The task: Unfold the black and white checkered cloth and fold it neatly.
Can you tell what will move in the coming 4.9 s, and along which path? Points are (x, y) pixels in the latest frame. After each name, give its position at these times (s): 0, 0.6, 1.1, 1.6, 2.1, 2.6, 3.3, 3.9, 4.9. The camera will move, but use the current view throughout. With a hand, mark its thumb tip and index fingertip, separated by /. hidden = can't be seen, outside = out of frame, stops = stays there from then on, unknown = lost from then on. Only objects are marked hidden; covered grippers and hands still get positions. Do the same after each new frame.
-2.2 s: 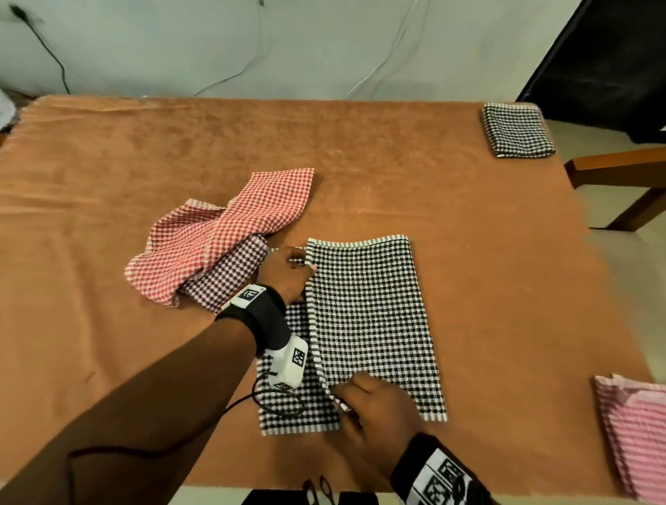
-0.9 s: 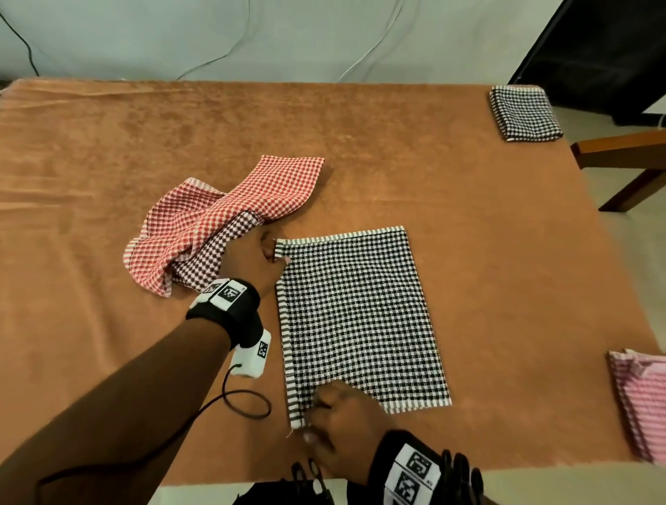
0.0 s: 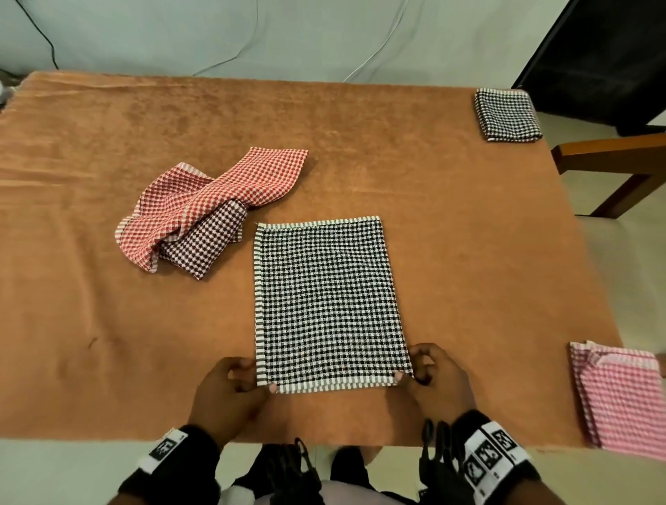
black and white checkered cloth: (327, 302) (327, 312) (328, 313) (326, 307) (327, 277) (324, 269) (323, 268) (328, 270) (315, 245)
left hand: (271, 391)/(258, 377) (268, 398)/(254, 382) (260, 415)/(277, 391) (251, 377)/(265, 366) (263, 261)/(265, 249) (278, 237)/(270, 215) (314, 292)/(305, 248) (291, 291)/(282, 245) (320, 197)/(328, 189)
right hand: (395, 378)/(406, 358) (412, 406)/(392, 385) (409, 405)/(396, 394) (406, 361)/(396, 354) (393, 255)/(387, 246) (374, 239)/(377, 219) (333, 283)/(345, 247) (370, 291)/(389, 272) (368, 238)/(359, 227)

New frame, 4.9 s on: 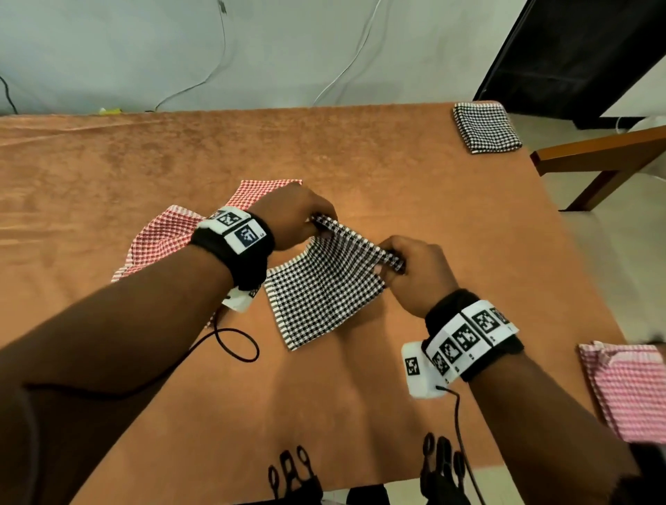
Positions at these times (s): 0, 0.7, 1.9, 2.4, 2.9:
black and white checkered cloth: (328, 281) (348, 332) (352, 314) (351, 313) (7, 139)
left hand: (327, 233)/(334, 223) (296, 401)/(308, 394) (373, 348)/(362, 284) (359, 348)/(341, 291) (306, 352)/(267, 297)
right hand: (382, 270)/(372, 261) (391, 413)/(371, 404) (352, 324)/(364, 285) (351, 333)/(365, 293) (380, 332)/(406, 298)

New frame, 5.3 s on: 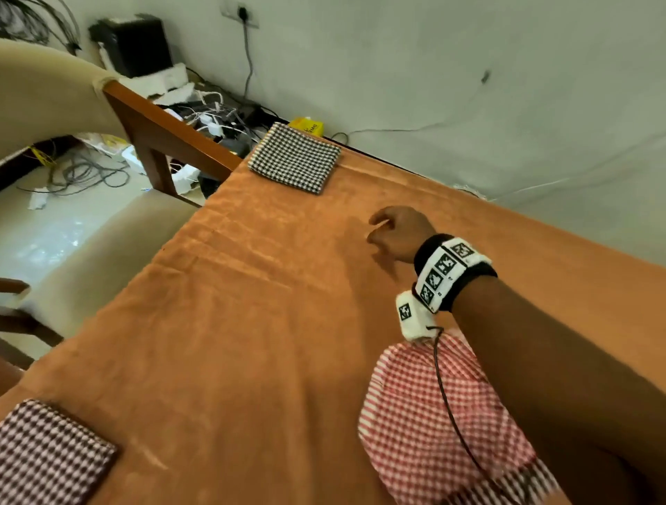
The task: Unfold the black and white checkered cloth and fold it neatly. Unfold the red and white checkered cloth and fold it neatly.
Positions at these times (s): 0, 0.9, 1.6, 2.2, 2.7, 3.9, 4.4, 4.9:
red and white checkered cloth: (442, 422) hidden outside outside outside hidden hidden hidden
dark red and black checkered cloth: (510, 487) (510, 487) outside (613, 424) (603, 345) stops

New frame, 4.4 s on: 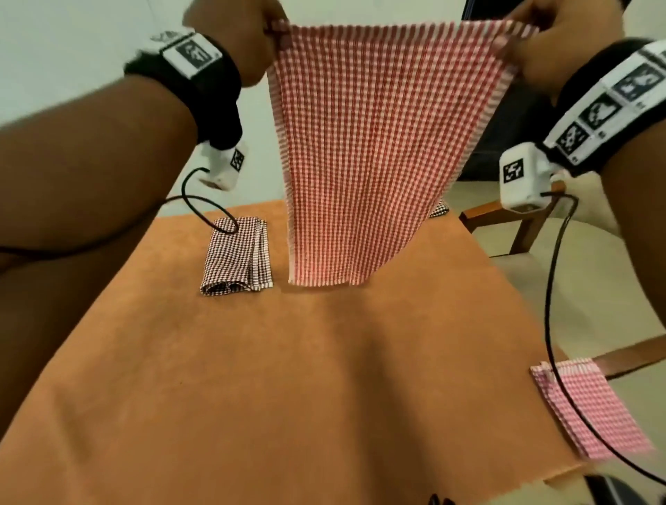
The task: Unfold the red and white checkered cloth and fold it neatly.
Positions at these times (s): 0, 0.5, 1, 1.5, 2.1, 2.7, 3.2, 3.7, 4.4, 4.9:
red and white checkered cloth: (375, 141) (397, 193) (309, 378) (278, 386) (280, 378) stops
left hand: (266, 79)/(261, 71) (254, 165)/(261, 153) (172, 373)/(187, 370) (153, 347)/(168, 343) (290, 431)/(268, 385) (240, 452)/(213, 415) (281, 386)/(261, 343) (248, 368)/(234, 332) (171, 360)/(162, 340) (155, 353)/(154, 351)
right hand: (495, 49)/(502, 42) (474, 248)/(465, 236) outside outside/(151, 493) (277, 434)/(276, 387) (368, 382)/(372, 345) (283, 371)/(286, 333) (292, 343)/(295, 315) (347, 305)/(347, 287) (356, 290)/(358, 289)

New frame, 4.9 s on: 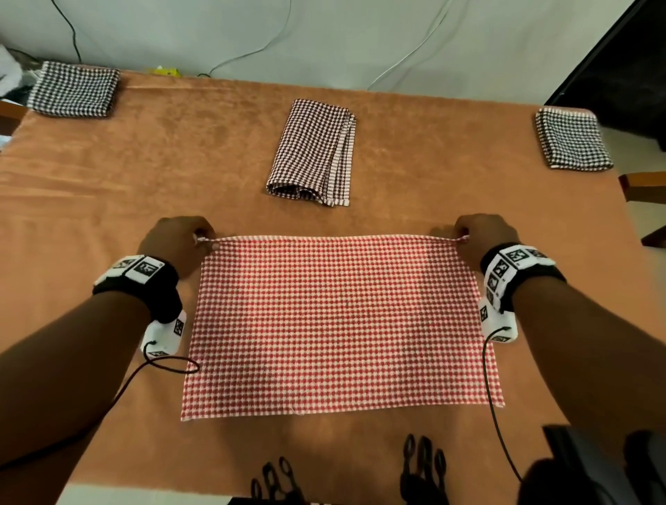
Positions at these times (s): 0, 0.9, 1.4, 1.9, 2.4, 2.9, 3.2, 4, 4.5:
red and white checkered cloth: (338, 321) (344, 367) (344, 371) (343, 367) (341, 366) (344, 369) (354, 368) (336, 366) (259, 364)
left hand: (211, 243)/(210, 240) (173, 433)/(183, 418) (207, 423)/(192, 418) (353, 393)/(339, 327) (264, 377)/(250, 321) (264, 374)/(244, 312) (321, 366)/(319, 317) (334, 328)/(333, 329) (219, 325)/(210, 314)
right hand: (453, 242)/(456, 241) (511, 417)/(496, 404) (502, 426)/(494, 412) (339, 376)/(350, 327) (412, 355)/(429, 314) (448, 362)/(474, 325) (475, 399)/(486, 382) (327, 416)/(324, 395) (211, 402)/(210, 384)

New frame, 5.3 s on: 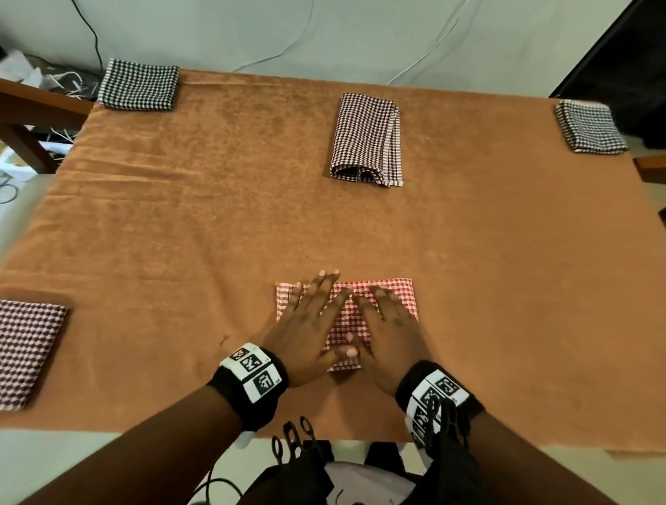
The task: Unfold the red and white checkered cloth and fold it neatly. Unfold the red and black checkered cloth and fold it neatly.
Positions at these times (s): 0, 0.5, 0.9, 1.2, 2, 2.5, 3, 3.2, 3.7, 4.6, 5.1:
red and white checkered cloth: (348, 318) (350, 321) (352, 323) (348, 324) (306, 319) (300, 320) (301, 318) (306, 322) (305, 325) (396, 362) (397, 359)
left hand: (359, 348)/(347, 286) (347, 354)/(333, 293) (330, 343)/(315, 285) (304, 323)/(297, 290) (304, 297)/(296, 271) (290, 332)/(270, 284) (312, 333)/(295, 278) (319, 346)/(307, 285) (304, 342)/(273, 281) (377, 392)/(372, 374) (334, 351)/(326, 337)
right hand: (351, 333)/(359, 296) (368, 329)/(381, 289) (387, 331)/(403, 291) (401, 344)/(411, 325) (312, 352)/(310, 318) (296, 357)/(300, 312) (302, 336)/(311, 293) (305, 328)/(312, 286) (316, 325)/(329, 279) (422, 403)/(427, 382) (405, 206)/(405, 213)

